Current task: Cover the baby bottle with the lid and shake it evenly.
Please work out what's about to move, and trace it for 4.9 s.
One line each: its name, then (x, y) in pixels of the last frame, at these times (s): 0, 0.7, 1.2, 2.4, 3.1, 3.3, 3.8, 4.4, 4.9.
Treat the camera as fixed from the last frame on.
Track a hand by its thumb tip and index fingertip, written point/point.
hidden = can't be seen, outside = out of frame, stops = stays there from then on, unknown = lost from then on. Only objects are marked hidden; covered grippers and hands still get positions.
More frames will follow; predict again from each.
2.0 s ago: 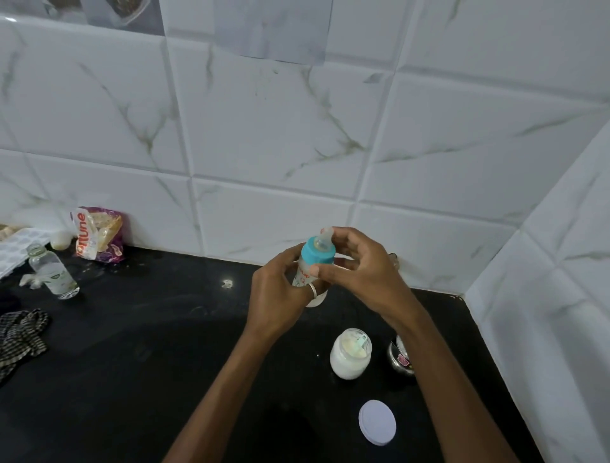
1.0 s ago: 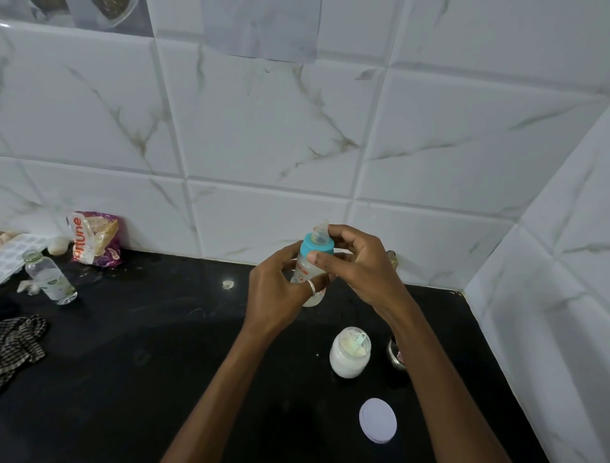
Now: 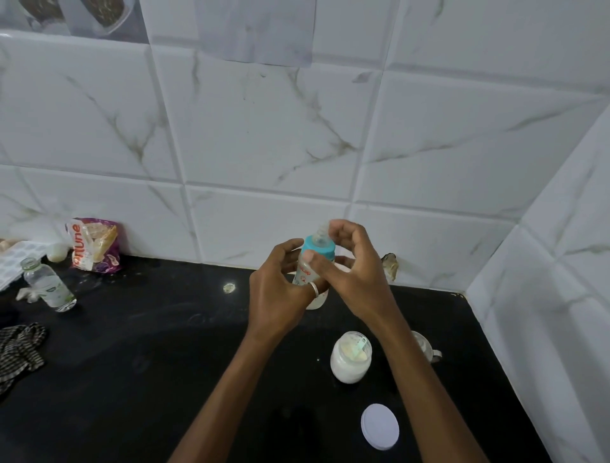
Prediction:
baby bottle with teal nipple lid: (314, 270) (319, 265) (319, 268) (328, 274) (325, 267) (326, 270) (322, 276) (342, 235) (341, 240)
left hand: (326, 276)/(301, 240) (331, 269)/(310, 235) (328, 274)/(306, 236) (342, 276)/(301, 226) (330, 270)/(290, 220) (329, 274)/(293, 222) (321, 297)/(295, 234) (269, 257)/(263, 246) (256, 256)/(259, 249)
right hand: (307, 253)/(327, 225) (308, 245)/(325, 220) (307, 246)/(319, 225) (322, 246)/(321, 225) (313, 258)/(322, 236) (313, 261)/(322, 243) (306, 271)/(314, 254) (329, 232)/(336, 219) (326, 237)/(330, 226)

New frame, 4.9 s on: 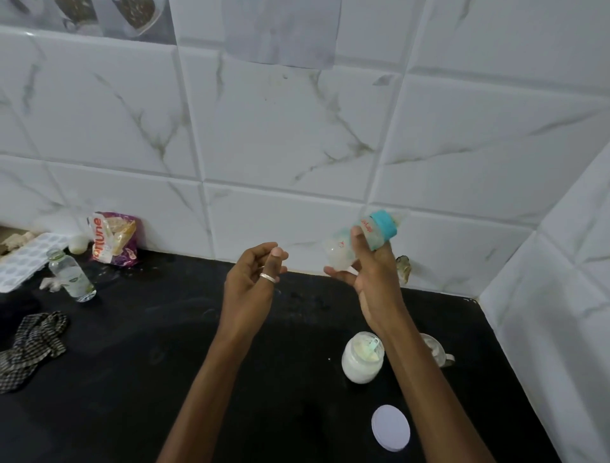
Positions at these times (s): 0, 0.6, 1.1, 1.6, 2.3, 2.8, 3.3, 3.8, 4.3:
baby bottle with teal nipple lid: (360, 240) (332, 264) (338, 262) (354, 256) (338, 272) (325, 284) (336, 273) (355, 261) (356, 264)
left hand: (278, 252)/(280, 246) (275, 247)/(278, 243) (274, 251)/(278, 247) (279, 255)/(284, 253) (283, 260)/(286, 259) (288, 261)/(292, 258) (283, 261)/(287, 259) (287, 263)/(291, 260) (293, 263)/(295, 260)
right hand: (347, 236)/(349, 226) (325, 255)/(330, 243) (332, 260)/(335, 242) (343, 258)/(345, 245) (334, 270)/(337, 253) (318, 285)/(327, 266) (330, 273)/(335, 257) (340, 263)/(348, 247) (347, 267)/(350, 250)

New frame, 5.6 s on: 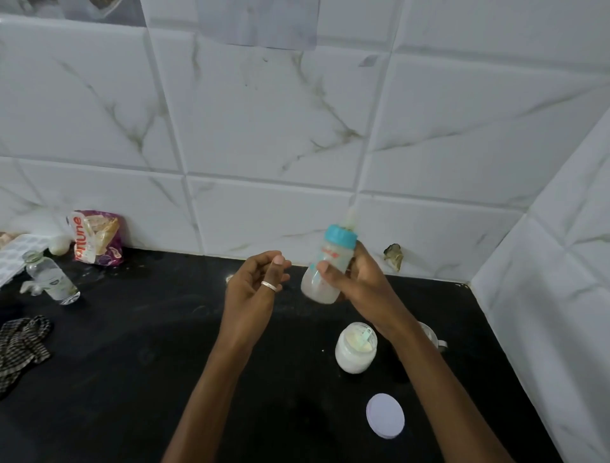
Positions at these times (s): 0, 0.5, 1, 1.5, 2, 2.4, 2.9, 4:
baby bottle with teal nipple lid: (330, 263) (355, 240) (343, 247) (323, 259) (344, 250) (344, 259) (341, 269) (371, 260)
right hand: (321, 263)/(328, 244) (340, 236)/(349, 225) (334, 241)/(340, 228) (314, 256)/(322, 238) (334, 244)/(340, 232) (341, 253)/(342, 238) (336, 267)/(340, 249) (359, 251)/(360, 242)

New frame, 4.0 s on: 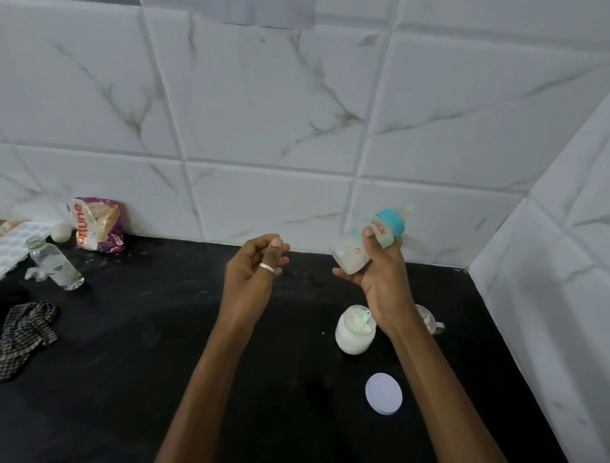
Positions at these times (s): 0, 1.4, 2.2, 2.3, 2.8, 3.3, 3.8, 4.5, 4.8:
baby bottle with teal nipple lid: (370, 241) (336, 266) (326, 287) (343, 274) (345, 273) (330, 292) (337, 284) (355, 270) (363, 265)
left hand: (274, 240)/(280, 238) (278, 247)/(283, 245) (276, 250)/(281, 248) (275, 250)/(281, 249) (274, 251)/(281, 249) (274, 252)/(281, 250) (277, 250)/(283, 248) stops
right hand: (358, 231)/(359, 224) (332, 260)/(335, 254) (325, 282)/(326, 267) (336, 272)/(336, 263) (337, 270)/(341, 258) (327, 288)/(327, 270) (332, 278)/(335, 261) (350, 263)/(351, 253) (355, 255)/(357, 248)

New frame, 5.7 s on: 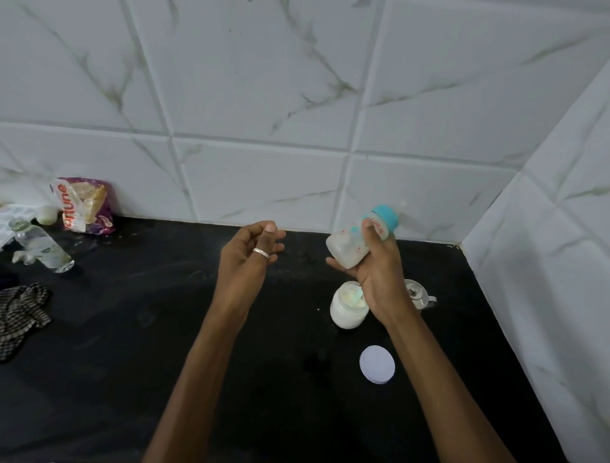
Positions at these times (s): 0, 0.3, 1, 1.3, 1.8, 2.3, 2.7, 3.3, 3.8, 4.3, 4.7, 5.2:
baby bottle with teal nipple lid: (363, 236) (369, 239) (339, 264) (339, 264) (366, 248) (358, 253) (359, 250) (360, 246) (364, 241) (348, 248) (366, 239) (367, 242)
right hand: (358, 226)/(355, 223) (364, 228)/(360, 227) (336, 255)/(337, 242) (333, 253)/(338, 244) (361, 239)/(360, 232) (355, 241)/(352, 237) (350, 240)/(354, 235) (354, 239)/(354, 231) (357, 234)/(358, 224) (345, 234)/(347, 228) (361, 228)/(360, 224) (363, 231)/(363, 226)

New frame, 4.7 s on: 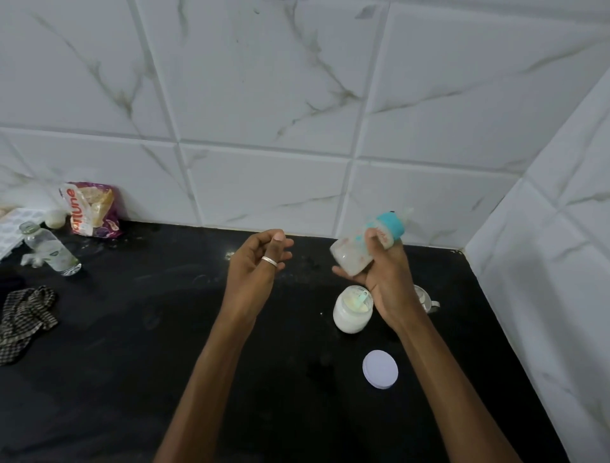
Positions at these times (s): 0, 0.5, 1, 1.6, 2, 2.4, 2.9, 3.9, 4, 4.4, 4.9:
baby bottle with teal nipple lid: (369, 243) (370, 247) (346, 267) (340, 264) (368, 246) (341, 260) (358, 244) (338, 266) (358, 251) (349, 257) (362, 251)
right hand: (364, 233)/(363, 229) (366, 235)/(366, 231) (338, 263)/(345, 248) (333, 261)/(339, 247) (357, 237)/(363, 229) (335, 253)/(340, 242) (348, 236)/(354, 230) (330, 260)/(338, 247) (349, 241)/(355, 236) (341, 249)/(348, 239) (355, 246)/(357, 235)

